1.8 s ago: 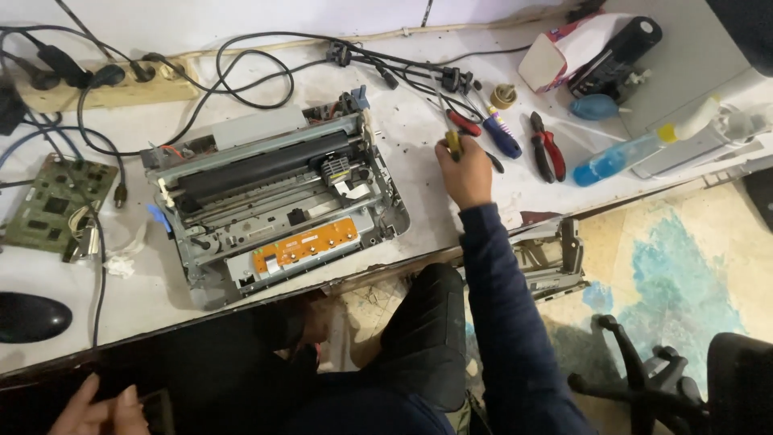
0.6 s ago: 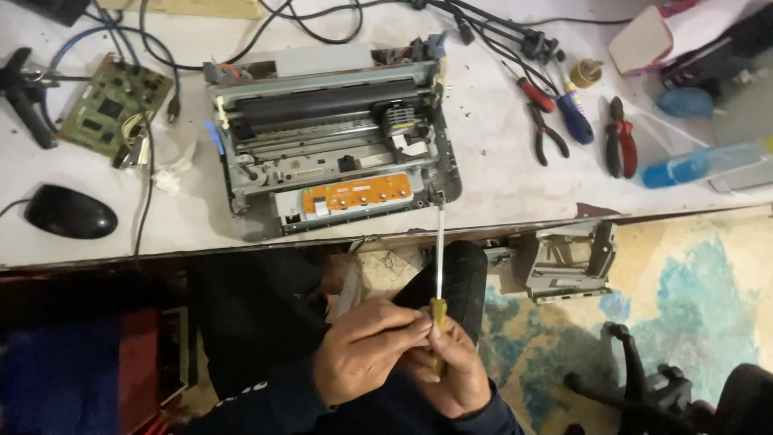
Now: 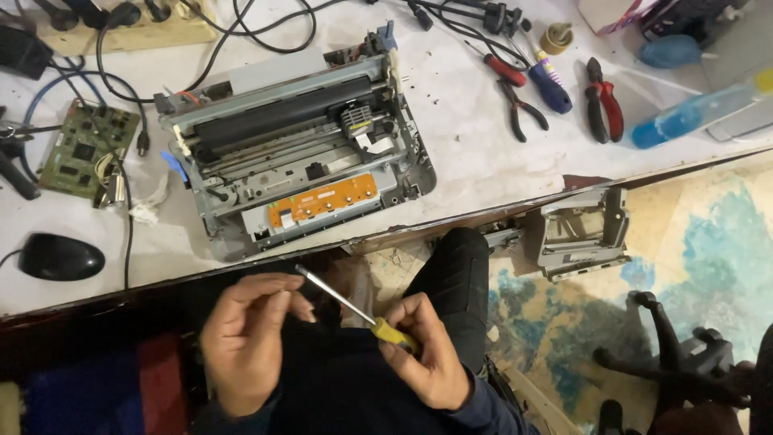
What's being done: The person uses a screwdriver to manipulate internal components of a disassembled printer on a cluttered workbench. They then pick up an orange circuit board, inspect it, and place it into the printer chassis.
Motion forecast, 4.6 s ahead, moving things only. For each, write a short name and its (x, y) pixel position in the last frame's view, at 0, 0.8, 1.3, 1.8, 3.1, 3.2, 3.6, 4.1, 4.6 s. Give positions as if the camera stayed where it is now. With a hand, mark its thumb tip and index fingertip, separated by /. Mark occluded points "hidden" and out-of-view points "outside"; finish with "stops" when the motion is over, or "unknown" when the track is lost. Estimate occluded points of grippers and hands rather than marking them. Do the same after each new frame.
yellow-handled screwdriver: (382, 329) (399, 330) (386, 332) (511, 275) (447, 202) (430, 197) (407, 194) (340, 204) (365, 192)
left hand: (283, 298)/(286, 292) (276, 318)/(288, 308) (270, 323)/(284, 283) (313, 217)/(295, 182) (318, 211)/(306, 191) stops
right hand: (384, 342)/(391, 331) (411, 341)/(408, 325) (408, 343)/(403, 328) (520, 308)/(527, 288) (471, 210)/(495, 174) (458, 213)/(491, 168) (426, 204)/(458, 160) (308, 221)/(356, 185) (328, 198)/(340, 133)

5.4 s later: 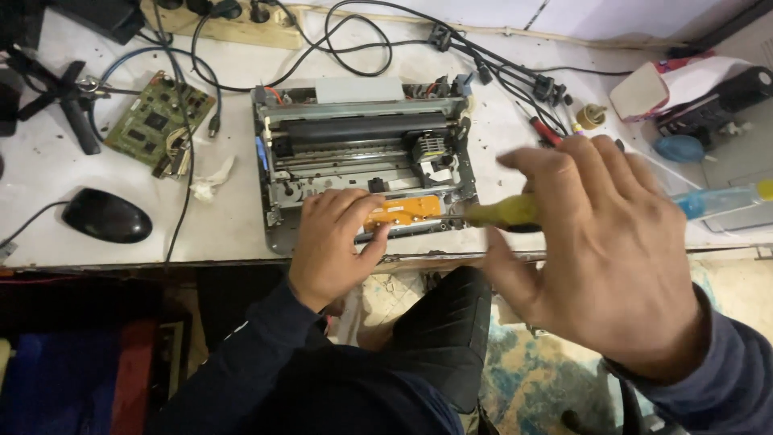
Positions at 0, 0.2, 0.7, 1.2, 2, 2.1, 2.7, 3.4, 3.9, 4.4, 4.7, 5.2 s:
yellow-handled screwdriver: (498, 214) (511, 215) (484, 214) (479, 206) (507, 209) (508, 213) (502, 218) (503, 217) (489, 210) (508, 212) (622, 201) (569, 148)
left hand: (385, 228)/(381, 202) (379, 229)/(382, 202) (372, 232)/(383, 203) (370, 231)/(383, 205) (374, 230)/(383, 203) (374, 230)/(383, 203) (374, 231)/(379, 202) (374, 232)/(377, 203) (373, 231)/(376, 203) (374, 230)/(376, 203) (378, 234)/(376, 191) (363, 256)/(353, 224)
right hand: (490, 200)/(520, 173) (469, 202)/(521, 174) (484, 201)/(519, 180) (478, 213)/(517, 165) (477, 201)/(525, 195) (458, 209)/(520, 192) (457, 209)/(511, 197) (460, 211)/(519, 191) (485, 205)/(519, 175) (473, 189)/(527, 193) (681, 186)/(702, 185) (573, 165)/(594, 154)

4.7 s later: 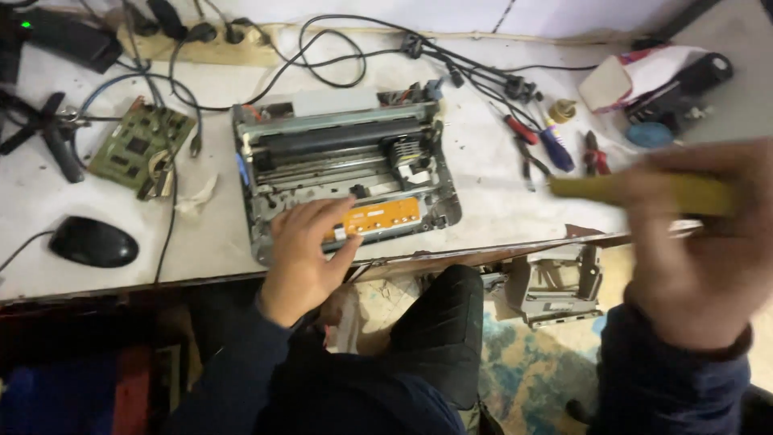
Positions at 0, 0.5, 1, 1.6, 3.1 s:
yellow-handled screwdriver: (574, 188) (535, 143) (515, 131) (577, 151) (521, 247)
left hand: (358, 239)/(352, 198) (344, 261)/(332, 231) (345, 265)/(332, 231) (370, 222)/(360, 190) (368, 227)/(375, 217)
right hand: (622, 171)/(642, 169) (540, 159)/(558, 147) (516, 141)/(530, 132) (593, 171)/(621, 154) (572, 266)/(599, 247)

